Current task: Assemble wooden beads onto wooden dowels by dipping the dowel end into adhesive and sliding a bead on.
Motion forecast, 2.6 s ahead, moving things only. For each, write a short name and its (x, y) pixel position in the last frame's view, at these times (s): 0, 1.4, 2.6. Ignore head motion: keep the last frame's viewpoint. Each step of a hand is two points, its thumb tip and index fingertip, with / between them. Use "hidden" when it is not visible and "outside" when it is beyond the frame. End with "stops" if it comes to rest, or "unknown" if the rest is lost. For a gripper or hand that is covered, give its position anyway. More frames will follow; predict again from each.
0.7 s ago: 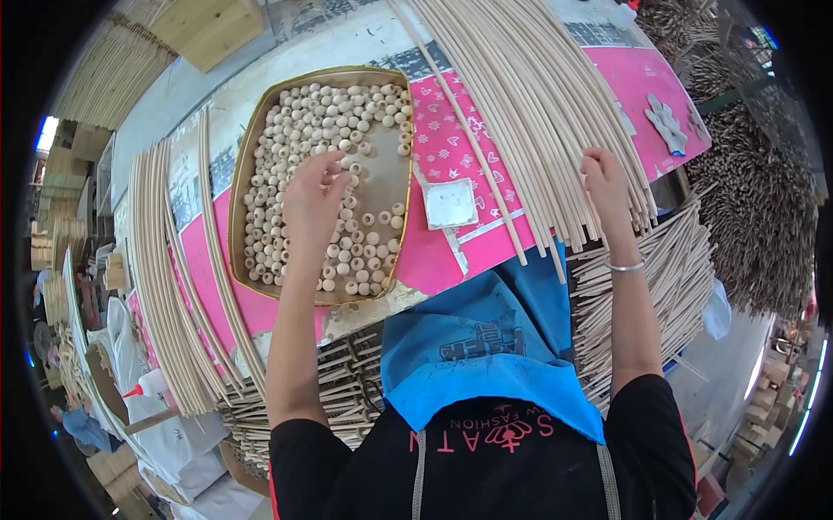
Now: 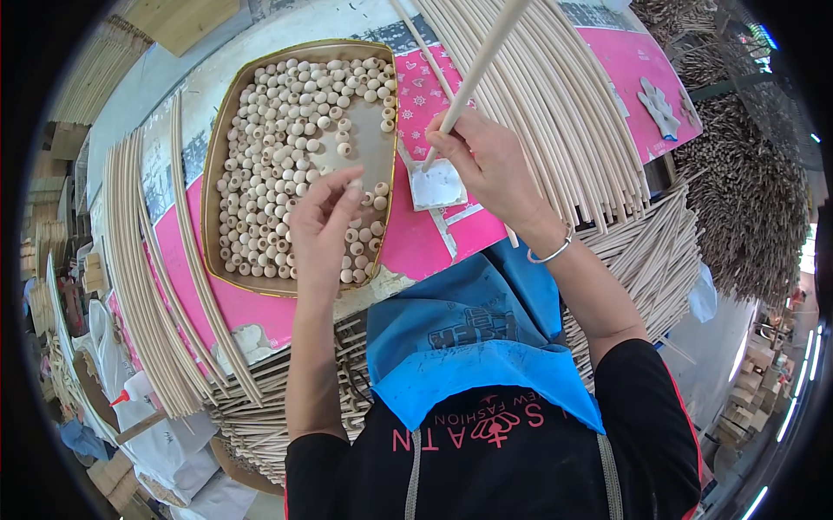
long wooden dowel: (487, 55) (609, 105) (560, 184)
round wooden bead: (357, 186) (412, 173) (383, 101)
left hand: (356, 188)/(358, 170) (411, 178)/(414, 160) (410, 107)/(401, 77)
right hand: (433, 138)/(441, 134) (535, 124)/(510, 117) (635, 251)/(641, 233)

